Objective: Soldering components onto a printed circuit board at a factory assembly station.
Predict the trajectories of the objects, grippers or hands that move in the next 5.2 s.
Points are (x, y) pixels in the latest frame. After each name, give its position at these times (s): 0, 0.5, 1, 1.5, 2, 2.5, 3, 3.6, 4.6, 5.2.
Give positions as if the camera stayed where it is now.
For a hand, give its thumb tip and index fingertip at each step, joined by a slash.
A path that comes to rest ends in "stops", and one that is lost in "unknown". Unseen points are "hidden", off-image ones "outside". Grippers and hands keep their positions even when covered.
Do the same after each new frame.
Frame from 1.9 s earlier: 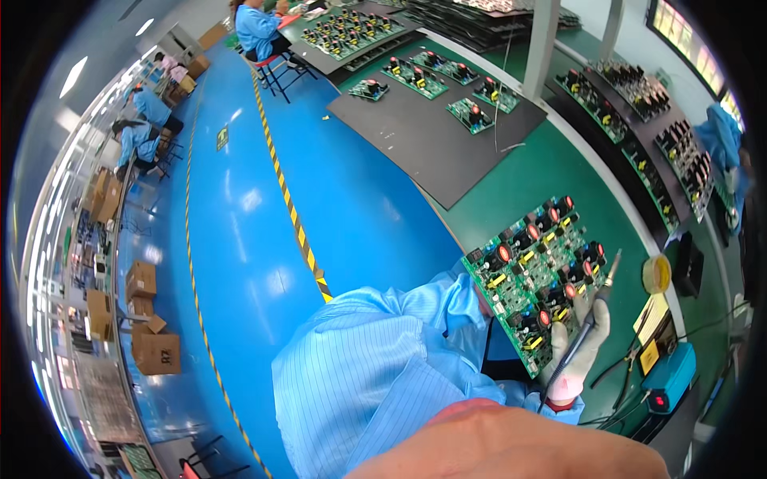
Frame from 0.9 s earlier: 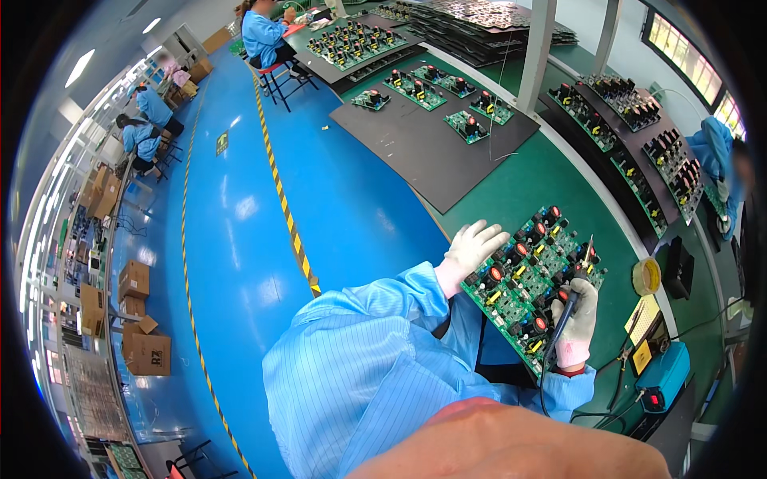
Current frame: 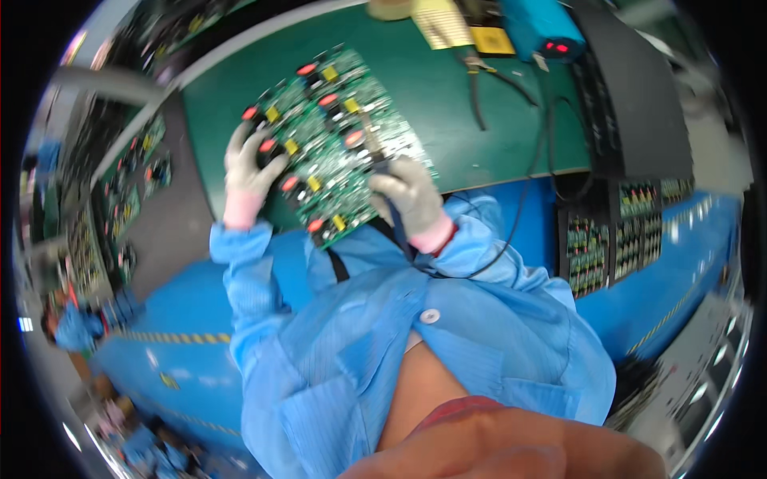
green circuit board panel with capacitors: (338, 144) (352, 151) (604, 63) (651, 105) (670, 107) (664, 104) stops
green circuit board panel with capacitors: outside outside outside outside outside outside outside outside (323, 161) (324, 167)
soldering iron with dark blue handle: (383, 174) (395, 173) (663, 153) (687, 156) (695, 183) (679, 152) outside outside (377, 183) (385, 193)
left hand: (281, 158)/(269, 133) (267, 149)/(258, 133) (580, 6)/outside (652, 74)/(646, 57) (664, 96)/(654, 65) outside outside outside (266, 153)/(252, 141) (285, 259)/(299, 235)
right hand: (378, 198)/(371, 183) (388, 191)/(387, 183) (647, 143)/(673, 143) (678, 145)/(692, 143) (695, 163)/(699, 163) (673, 155)/(686, 142) outside outside (372, 201)/(366, 195) (377, 213)/(371, 200)

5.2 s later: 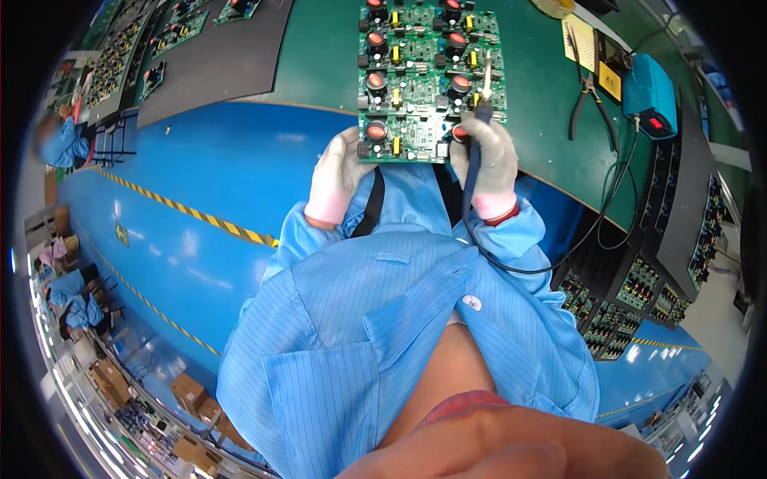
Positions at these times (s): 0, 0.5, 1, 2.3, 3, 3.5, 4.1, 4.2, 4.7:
green circuit board panel with capacitors: (429, 78) (456, 82) (471, 86) (447, 60) (442, 47) (453, 48) (468, 52) (471, 52) (474, 72)
soldering iron with dark blue handle: (479, 129) (568, 114) (534, 128) (535, 107) (483, 94) (480, 51) (572, 103) (582, 106) (601, 99)
left hand: (336, 135)/(359, 126) (382, 108)/(431, 105) (412, 115)/(458, 113) (348, 27)/(387, 19) (374, 55)/(400, 37) (419, 75)/(437, 57) (382, 28)/(407, 19) (389, 15)/outside (375, 40)/outside
right hand: (458, 144)/(467, 125) (530, 123)/(552, 94) (486, 144)/(505, 135) (493, 126)/(520, 114) (460, 117)/(457, 110) (466, 79)/(461, 58) (518, 112)/(558, 98) (525, 116)/(573, 102) (583, 125)/(601, 106)

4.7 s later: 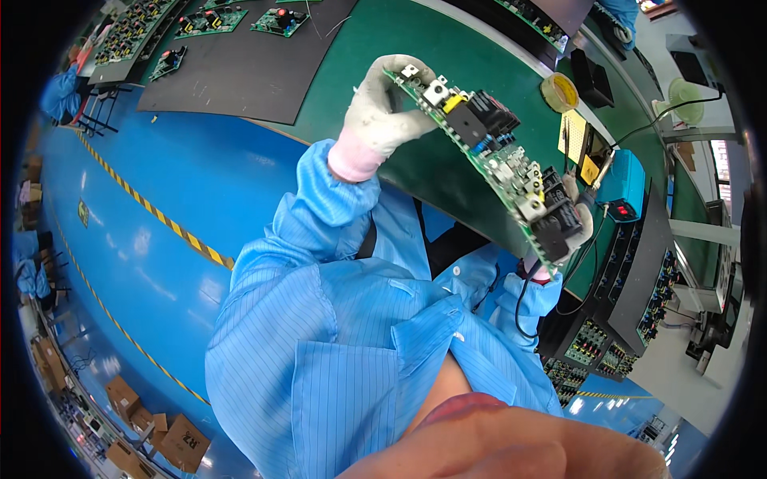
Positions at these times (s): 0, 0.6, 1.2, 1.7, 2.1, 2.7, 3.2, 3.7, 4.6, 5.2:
green circuit board panel with capacitors: (494, 162) (500, 185) (506, 193) (486, 204) (491, 204) (492, 203) (499, 202) (489, 204) (504, 194) (511, 190)
soldering iron with dark blue handle: (587, 198) (578, 177) (580, 188) (575, 188) (573, 190) (573, 189) (576, 186) (573, 191) (576, 182) (580, 179)
left hand: (430, 117)/(422, 69) (425, 180)/(440, 151) (425, 213)/(433, 176) (415, 160)/(431, 129) (439, 143)/(440, 142) (430, 115)/(437, 117) (447, 112)/(443, 111) (440, 105)/(438, 101) (438, 167)/(442, 162) (431, 170)/(453, 138)
right hand: (568, 218)/(586, 202) (576, 202)/(581, 187) (585, 193)/(562, 171) (576, 193)/(558, 177) (569, 197)/(568, 184) (566, 195)/(558, 180) (580, 195)/(559, 178) (562, 197)/(566, 186) (579, 185)/(555, 171) (577, 181)/(563, 166)

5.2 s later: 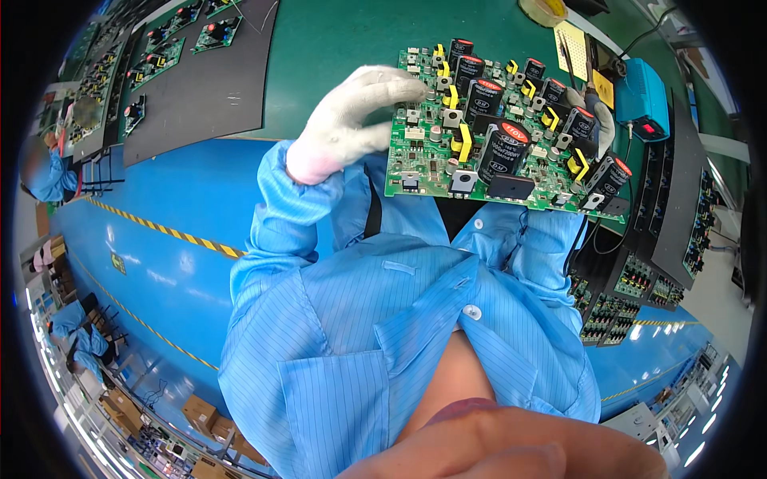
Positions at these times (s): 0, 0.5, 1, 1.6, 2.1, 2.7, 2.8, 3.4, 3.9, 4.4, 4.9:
green circuit board panel with capacitors: (509, 132) (545, 58) (473, 107) (454, 105) (446, 101) (441, 95) (443, 95) (443, 97) (444, 98) (443, 101) (454, 102)
soldering iron with dark blue handle: (591, 101) (607, 123) (566, 124) (565, 96) (464, 104) (449, 111) (451, 113) (450, 117) (453, 122) (452, 121) (564, 94)
left hand: (403, 136)/(417, 93) (437, 82)/(449, 40) (389, 73)/(411, 63) (381, 88)/(407, 82) (382, 87)/(403, 86) (385, 91)/(402, 89) (387, 92)/(402, 90) (387, 95)/(402, 93) (387, 94)/(402, 91) (386, 95)/(401, 94) (380, 78)/(395, 70)
right hand: (588, 104)/(567, 89) (586, 102)/(580, 90) (552, 109)/(561, 92) (564, 132)/(563, 85) (457, 105)/(459, 92) (441, 119)/(448, 106) (438, 124)/(445, 110) (437, 127)/(453, 111) (442, 139)/(446, 116) (440, 135)/(447, 115) (531, 98)/(557, 73)

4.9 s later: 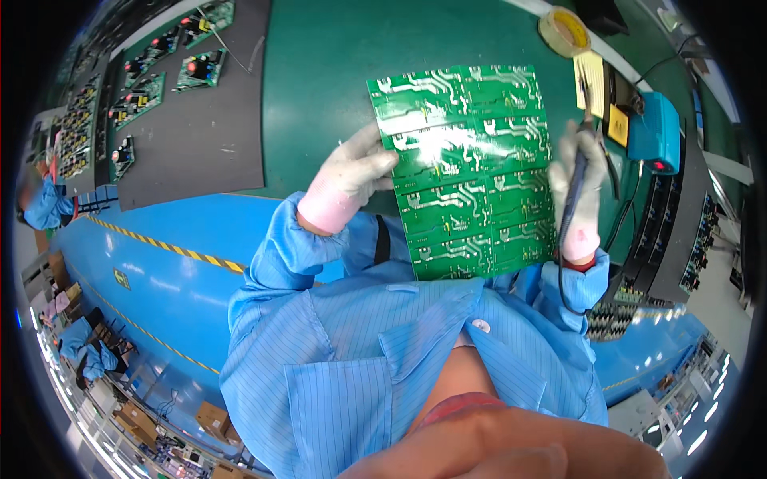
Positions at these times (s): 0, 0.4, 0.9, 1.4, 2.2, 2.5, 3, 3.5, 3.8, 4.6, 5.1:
green circuit board panel with capacitors: (470, 174) (504, 147) (535, 221) (498, 252) (500, 257) (501, 255) (504, 253) (502, 258) (498, 262) (505, 257) (497, 157)
soldering iron with dark blue handle: (581, 162) (613, 182) (640, 191) (611, 227) (612, 228) (613, 228) (613, 228) (614, 228) (614, 225) (621, 230) (615, 170)
left hand: (394, 156)/(406, 127) (413, 143)/(429, 86) (390, 227)/(401, 174) (385, 178)/(389, 159) (388, 184)/(400, 169) (381, 197)/(399, 174) (389, 190)/(397, 166) (388, 182)/(393, 172) (381, 183)/(392, 167) (388, 179)/(396, 162) (403, 217)/(396, 190)
right hand: (548, 167)/(576, 134) (597, 174)/(622, 149) (610, 227)/(610, 178) (617, 242)/(593, 195) (616, 244)/(593, 190) unknown

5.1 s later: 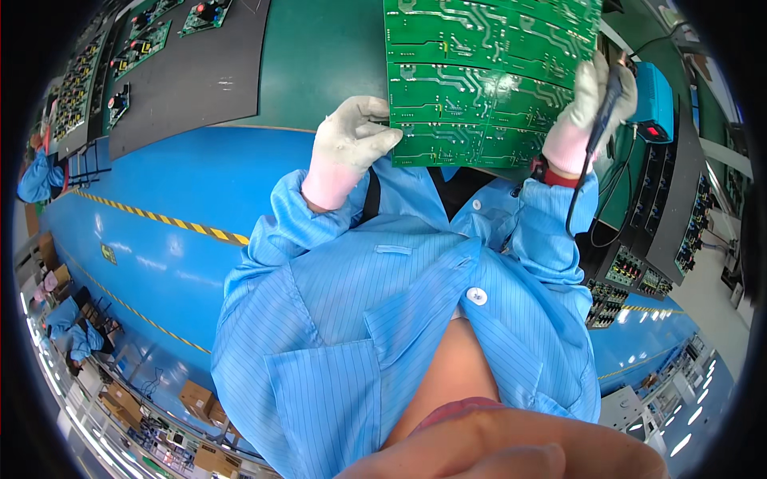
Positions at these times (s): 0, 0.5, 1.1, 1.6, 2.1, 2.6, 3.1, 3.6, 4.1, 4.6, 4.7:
green circuit board panel with capacitors: (491, 72) (453, 86) (454, 87) (454, 87) (456, 88) (456, 88) (459, 88) (435, 77) (440, 72) (448, 71) (453, 75)
soldering iron with dark blue handle: (610, 96) (556, 64) (471, 164) (467, 167) (468, 165) (463, 168) (466, 166) (537, 114) (513, 29) hidden hidden
left hand: (395, 132)/(388, 110) (392, 130)/(390, 119) (386, 131)/(390, 124) (387, 133)/(389, 125) (386, 132)/(389, 126) (385, 131)/(390, 124) (387, 133)/(392, 126) (392, 127)/(400, 120) (392, 110)/(401, 110) (372, 85)/(368, 73) (382, 71)/(367, 53)
right hand: (580, 66)/(619, 67) (531, 41)/(568, 31) (475, 180)/(468, 154) (466, 176)/(463, 161) (461, 171)/(461, 160) (454, 174)/(457, 164) (458, 175)/(460, 162) (568, 140)/(557, 104) (570, 67)/(555, 37) (587, 59)/(576, 27) (597, 64)/(589, 33)

